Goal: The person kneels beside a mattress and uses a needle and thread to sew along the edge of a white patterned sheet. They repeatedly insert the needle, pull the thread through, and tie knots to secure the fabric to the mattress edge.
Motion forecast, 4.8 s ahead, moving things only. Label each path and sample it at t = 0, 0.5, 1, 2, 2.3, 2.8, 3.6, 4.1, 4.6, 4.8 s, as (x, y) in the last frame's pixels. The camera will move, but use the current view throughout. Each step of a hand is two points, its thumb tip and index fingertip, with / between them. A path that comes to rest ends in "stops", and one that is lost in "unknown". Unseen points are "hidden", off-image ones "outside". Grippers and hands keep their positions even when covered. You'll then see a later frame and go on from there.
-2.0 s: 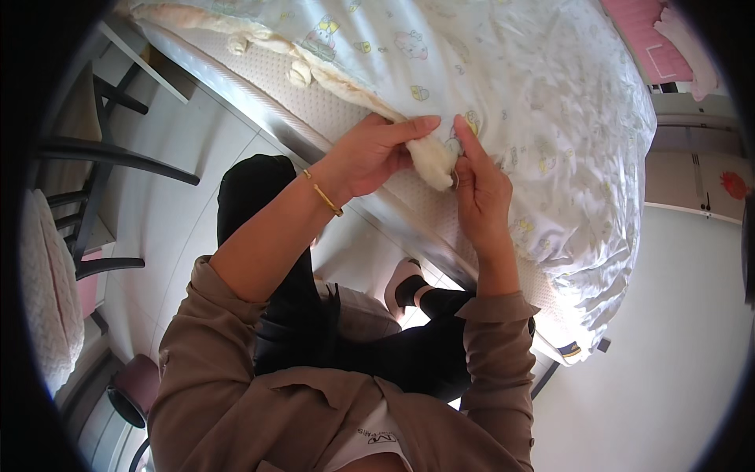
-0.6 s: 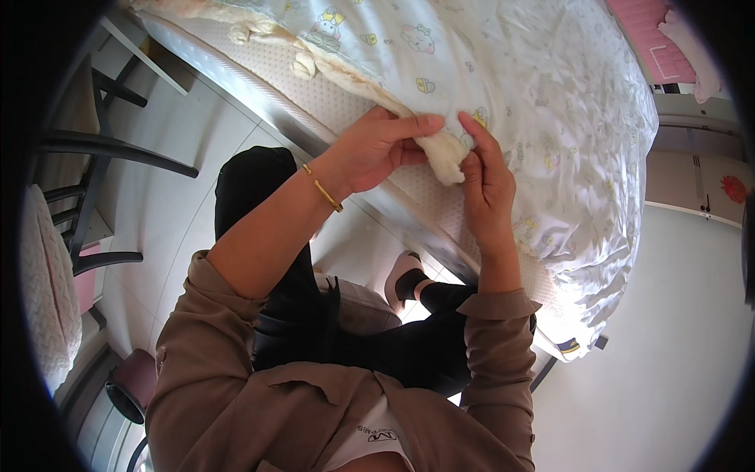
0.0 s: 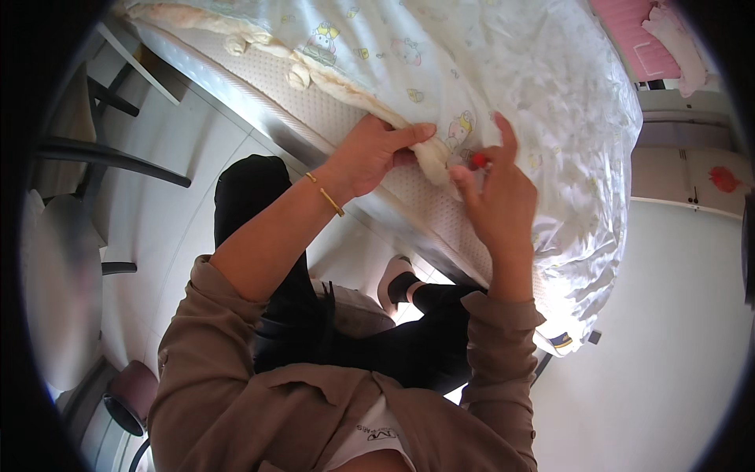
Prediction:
white patterned quilt sheet: (519, 94) (506, 66) (499, 68) (502, 88) (500, 85) (491, 84) (493, 87) (496, 84) (500, 83) (503, 80)
small red-capped sewing tool: (480, 160) (454, 137) (451, 124) (716, 191) (564, 135) (460, 152) (457, 151) (473, 156) hidden hidden
left hand: (431, 125)/(437, 112) (429, 131)/(432, 131) (429, 126)/(429, 132) (422, 127)/(426, 117) (407, 100)/(414, 104) (398, 104)/(405, 105) (400, 106)/(406, 109) (410, 117)/(411, 106) (410, 122)/(408, 112) (413, 116)/(404, 114)
right hand: (455, 161)/(495, 119) (441, 135)/(443, 132) (435, 131)/(437, 124) (680, 160)/(660, 142) (531, 124)/(525, 114) (443, 145)/(439, 138) (435, 139)/(437, 138) (444, 154)/(457, 140) (446, 149)/(445, 147) (446, 150)/(446, 149)

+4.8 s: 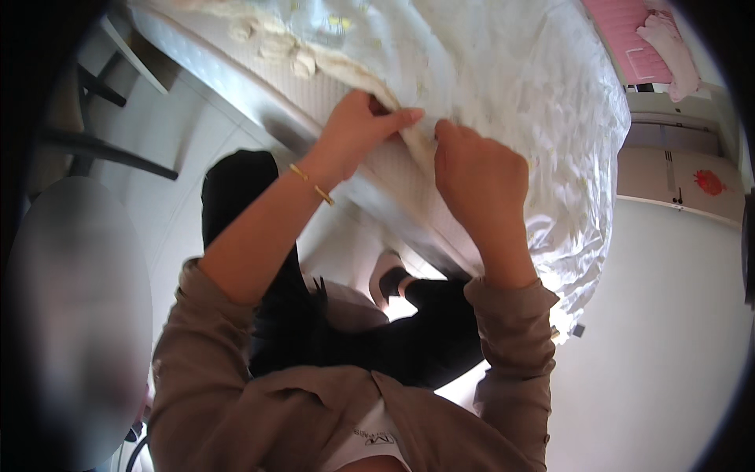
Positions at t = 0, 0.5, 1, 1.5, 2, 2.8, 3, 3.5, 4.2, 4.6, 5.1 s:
white patterned quilt sheet: (507, 83) (482, 10) (469, 13) (492, 48) (498, 52) (502, 55) (500, 56) (497, 62) (497, 67) (500, 69) (506, 77)
left hand: (420, 113)/(409, 111) (398, 114)/(382, 112) (392, 115)/(382, 112) (403, 81)/(394, 91) (394, 80)/(399, 82) (396, 83)/(405, 85) (395, 85)/(403, 83) (397, 87)/(404, 80) (401, 91)/(407, 81) (399, 92)/(408, 88) (397, 91)/(406, 92)
right hand: (452, 147)/(452, 146) (421, 145)/(419, 136) (408, 135)/(405, 129) (427, 127)/(423, 130) (435, 124)/(430, 105) (435, 116)/(431, 83) (436, 119)/(431, 86) (431, 118)/(427, 91) (429, 116)/(429, 95) (429, 125)/(438, 94) (430, 135)/(444, 108)

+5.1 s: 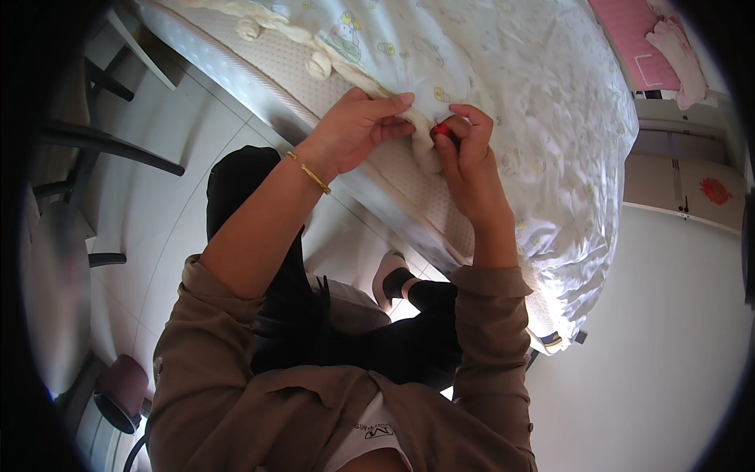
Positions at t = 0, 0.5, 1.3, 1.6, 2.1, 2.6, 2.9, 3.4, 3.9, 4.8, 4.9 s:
white patterned quilt sheet: (519, 83) (524, 93) (528, 116) (539, 129) (553, 168) stops
small red-capped sewing tool: (442, 132) (443, 133) (465, 152) (476, 158) (448, 166) (450, 163) (446, 162) (448, 178) (463, 213) (475, 198) (463, 198)
sewing needle with white thread: hidden hidden hidden hidden (436, 141) (435, 136) (436, 133) (422, 130) (404, 126) (461, 179) (460, 180)
left hand: (407, 93)/(416, 95) (406, 94)/(415, 96) (392, 87)/(405, 89) (393, 97)/(389, 117) (428, 137)/(437, 132) (427, 120)/(429, 126) (438, 127)/(440, 141) (407, 85)/(417, 95) (374, 64)/(390, 81) (450, 172)/(451, 173) (454, 173)/(453, 172)
right hand: (440, 139)/(455, 113) (433, 143)/(457, 121) (461, 162)/(475, 144) (467, 166)/(489, 151) (440, 181)/(465, 161) (449, 176)/(463, 161) (451, 174)/(449, 166) (448, 188)/(452, 177) (451, 217)/(470, 202) (465, 209)/(452, 196) (454, 204)/(439, 195)

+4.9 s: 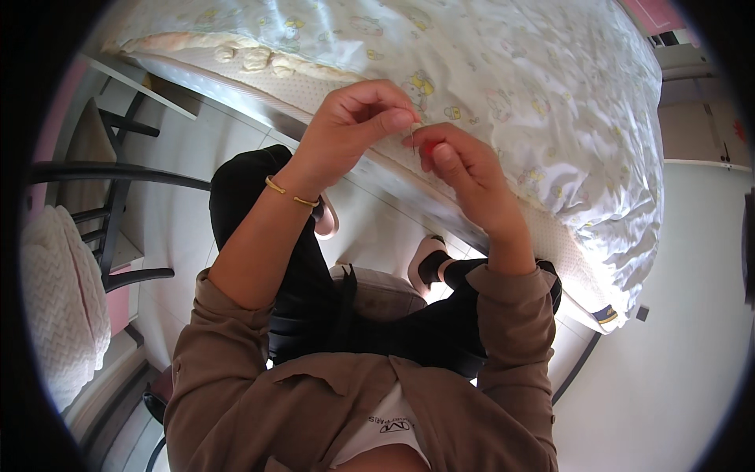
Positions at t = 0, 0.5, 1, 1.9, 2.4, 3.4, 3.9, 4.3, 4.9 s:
white patterned quilt sheet: (501, 68) (501, 68) (501, 68) (481, 50) (456, 30) (432, 16) (437, 12) (443, 9) (449, 7)
small red-capped sewing tool: (439, 145) hidden hidden (474, 132) (438, 98) hidden hidden hidden hidden
sewing needle with white thread: (419, 123) hidden hidden hidden (399, 84) (360, 78) hidden hidden hidden
left hand: (409, 117)/(411, 117) (411, 118)/(413, 120) (412, 114)/(414, 116) (336, 68)/(353, 76) (346, 55)/(349, 58) (351, 67)/(345, 70) (361, 76)/(345, 81) (363, 72)/(344, 84) (363, 68)/(350, 74)
right hand: (428, 153)/(413, 147) (425, 148)/(413, 143) (424, 147)/(412, 143) (448, 116)/(436, 107) (415, 89)/(403, 82) (387, 90)/(389, 90) (375, 83)/(381, 85) (375, 81)/(382, 82) (376, 72)/(383, 75)

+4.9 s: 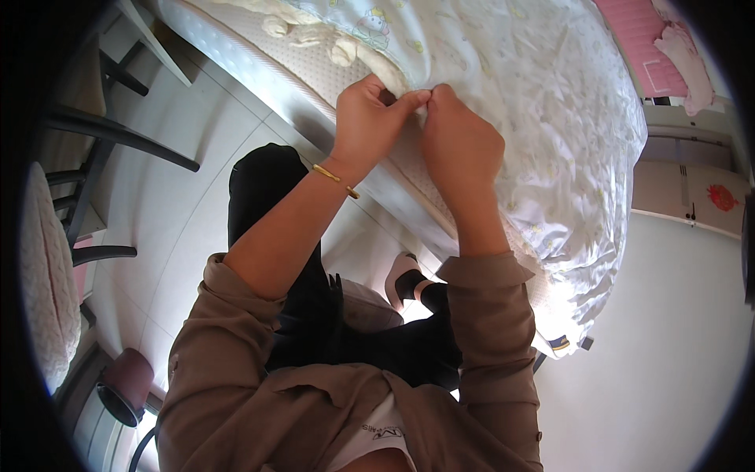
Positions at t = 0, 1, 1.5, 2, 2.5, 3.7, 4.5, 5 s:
small red-capped sewing tool: hidden hidden hidden hidden hidden (456, 113) (458, 119) (458, 87)
left hand: (422, 98)/(404, 97) (415, 73)/(425, 78) (418, 78)/(427, 80) (412, 75)/(422, 82) (417, 77)/(426, 79) (415, 76)/(423, 76) (418, 81)/(426, 86) (424, 79)/(428, 81)
right hand: (435, 107)/(438, 110) (457, 105)/(456, 75) (448, 105)/(440, 75) (452, 109)/(442, 76) (448, 107)/(438, 75) (451, 116)/(463, 80) (449, 119)/(450, 105) (446, 89)/(448, 86)

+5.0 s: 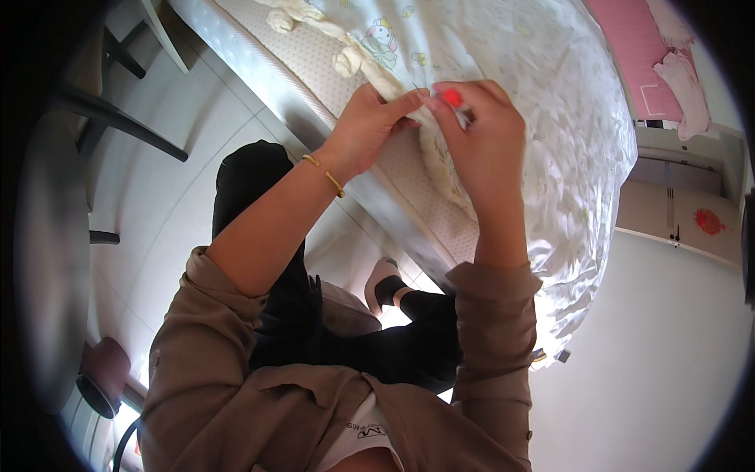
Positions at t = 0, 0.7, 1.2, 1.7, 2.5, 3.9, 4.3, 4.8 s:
white patterned quilt sheet: (531, 88) (499, 56) (525, 105) (531, 155) (512, 164) (529, 135) (524, 146) (516, 138)
small red-capped sewing tool: (457, 103) (521, 84) (486, 140) (505, 246) (531, 394) (521, 404) (526, 412) (493, 444)
left hand: (424, 92)/(427, 93) (417, 93)/(423, 101) (413, 93)/(413, 101) (417, 95)/(417, 105) (398, 92)/(390, 94) (410, 91)/(409, 91) (365, 68)/(353, 78) (367, 65)/(355, 75)
right hand: (445, 103)/(447, 101) (499, 78)/(488, 87) (472, 138)/(492, 155) (483, 236)/(493, 251) (529, 376)/(525, 390) (523, 397)/(521, 397) (528, 407)/(525, 407) (497, 442)/(497, 440)

